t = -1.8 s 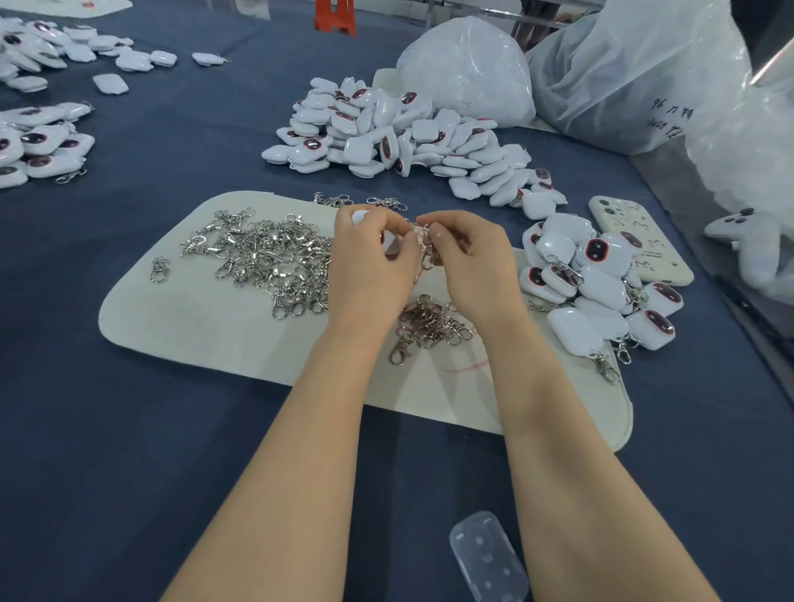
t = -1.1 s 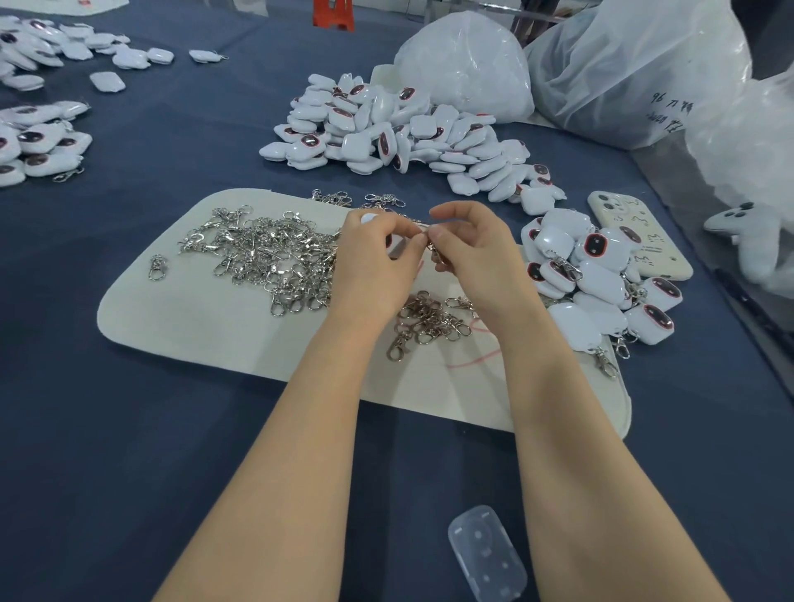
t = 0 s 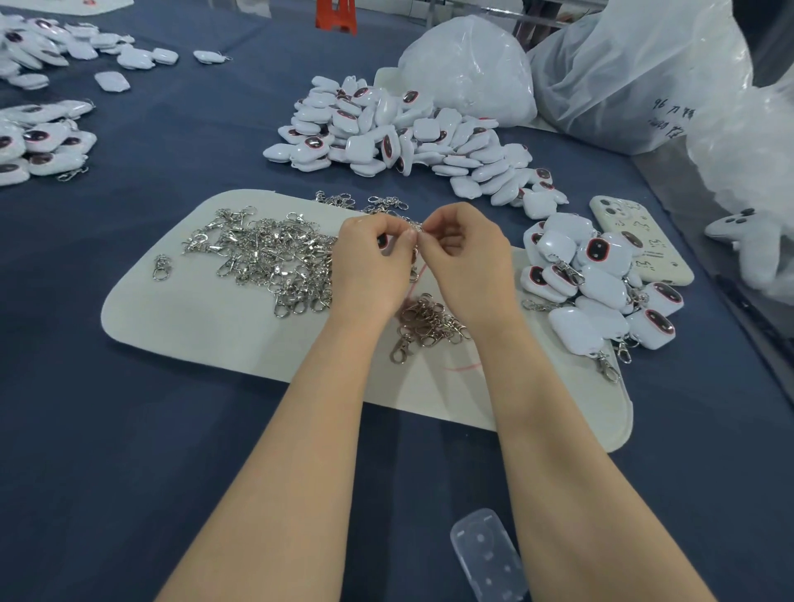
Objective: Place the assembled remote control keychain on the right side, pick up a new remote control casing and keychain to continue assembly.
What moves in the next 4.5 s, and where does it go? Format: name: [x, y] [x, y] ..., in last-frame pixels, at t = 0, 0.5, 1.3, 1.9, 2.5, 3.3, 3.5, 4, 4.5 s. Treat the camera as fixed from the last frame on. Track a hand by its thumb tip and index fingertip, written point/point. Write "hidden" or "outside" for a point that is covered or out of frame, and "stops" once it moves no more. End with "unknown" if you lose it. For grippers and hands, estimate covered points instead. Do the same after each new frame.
white remote casing with dark red button panel: [381, 238] [386, 239] [383, 242] [396, 231] [393, 234] [394, 235] [386, 231] [397, 237] [387, 223]
left hand: [410, 230]/[418, 232] [412, 230]/[422, 232] [413, 236]/[421, 240] [399, 233]/[413, 199] [395, 233]/[408, 202] [395, 227]/[396, 216] [385, 228]/[383, 206] [400, 226]/[408, 218] [389, 222]/[382, 191]
right hand: [420, 232]/[422, 225] [423, 237]/[427, 230] [421, 239]/[425, 232] [431, 237]/[429, 230] [436, 246]/[421, 236] [424, 220]/[417, 211] [425, 229]/[413, 228] [427, 222]/[425, 215] [428, 231]/[420, 232]

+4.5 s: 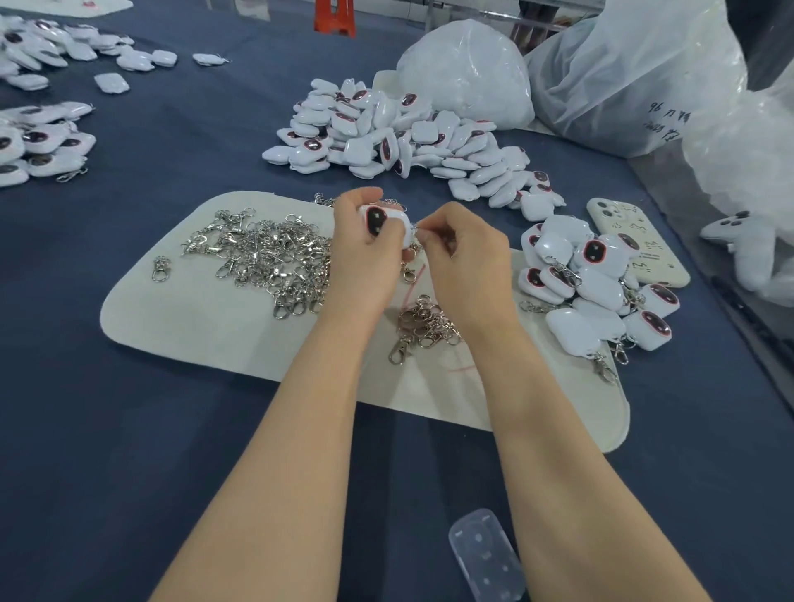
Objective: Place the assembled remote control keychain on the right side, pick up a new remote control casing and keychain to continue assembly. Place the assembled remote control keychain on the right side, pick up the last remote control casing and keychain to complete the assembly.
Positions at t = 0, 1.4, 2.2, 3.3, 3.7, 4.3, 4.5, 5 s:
white remote casing with dark red button panel: [386, 225] [382, 236] [554, 222] [603, 286] stops
white remote casing with dark red button panel: hidden hidden hidden [459, 174] [387, 228] [380, 236] [393, 228] [390, 234]
silver keychain clasp with ring: hidden hidden hidden hidden hidden [431, 280] [445, 243] [426, 243]
left hand: [387, 224]/[380, 193] [375, 229]/[381, 216] [539, 209]/[551, 214] [452, 167]/[432, 176] [390, 221]/[388, 222] [376, 223]/[368, 209] [410, 221]/[432, 206] [425, 214]/[419, 226]
right hand: [427, 233]/[418, 233] [441, 218]/[433, 212] [590, 214]/[604, 187] [481, 155]/[472, 176] [440, 256]/[458, 250] [433, 265]/[433, 263] [454, 230]/[444, 230] [427, 240]/[429, 230]

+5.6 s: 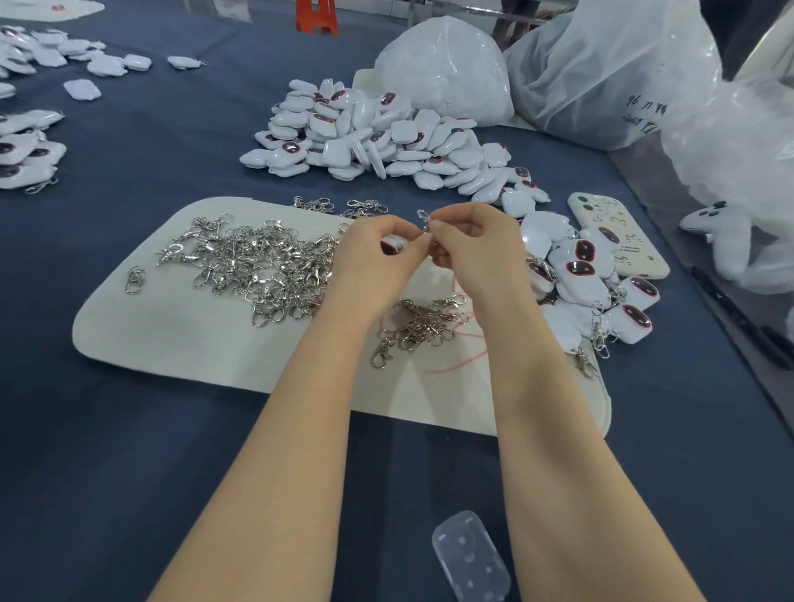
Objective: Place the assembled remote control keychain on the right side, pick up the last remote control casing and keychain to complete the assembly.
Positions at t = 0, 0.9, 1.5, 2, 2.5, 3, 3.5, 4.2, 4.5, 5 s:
white remote casing with dark red button panel: [392, 245] [384, 241] [371, 219] [367, 219] [385, 229] [392, 233] [385, 237] [388, 235] [376, 229] [386, 226]
silver keychain clasp with ring: [426, 225] [416, 242] [409, 232] [404, 232] [412, 241] [421, 240] [410, 249] [410, 223] [393, 254] [405, 206]
left hand: [432, 231]/[431, 238] [406, 227]/[412, 232] [397, 223]/[401, 225] [388, 220]/[394, 222] [370, 200]/[373, 194] [407, 225]/[408, 226] [400, 223]/[398, 235] [393, 222]/[397, 231] [384, 218]/[380, 225] [393, 209]/[404, 223]
right hand: [437, 224]/[431, 218] [422, 227]/[421, 221] [414, 233]/[414, 224] [410, 228]/[409, 221] [425, 233]/[420, 230] [431, 228]/[427, 222] [425, 238]/[415, 235] [416, 219]/[407, 210] [412, 227]/[399, 224] [405, 215]/[402, 205]

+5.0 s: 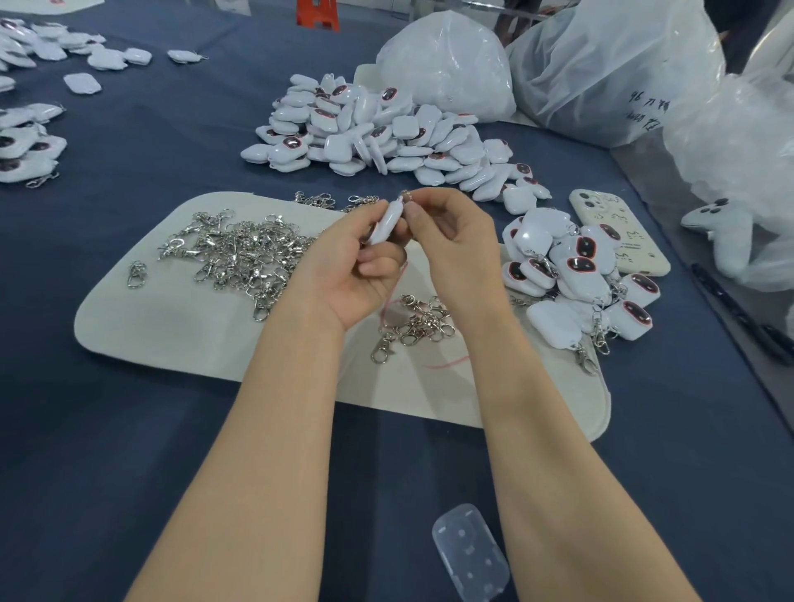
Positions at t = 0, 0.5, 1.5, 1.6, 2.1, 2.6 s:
white remote casing with dark red button panel: [387, 221] [381, 219] [383, 222] [385, 213] [392, 222] [446, 222]
silver keychain clasp with ring: [407, 201] [396, 247] [410, 228] [411, 226] [414, 212] hidden
left hand: [394, 204]/[405, 218] [386, 201]/[383, 213] [394, 207]/[390, 215] [402, 206]/[397, 209] [394, 206]/[402, 215] [452, 201]/[445, 212]
right hand: [406, 210]/[403, 200] [417, 216]/[408, 219] [417, 218]/[409, 221] [416, 218]/[409, 222] [422, 201]/[415, 206] [470, 201]/[455, 207]

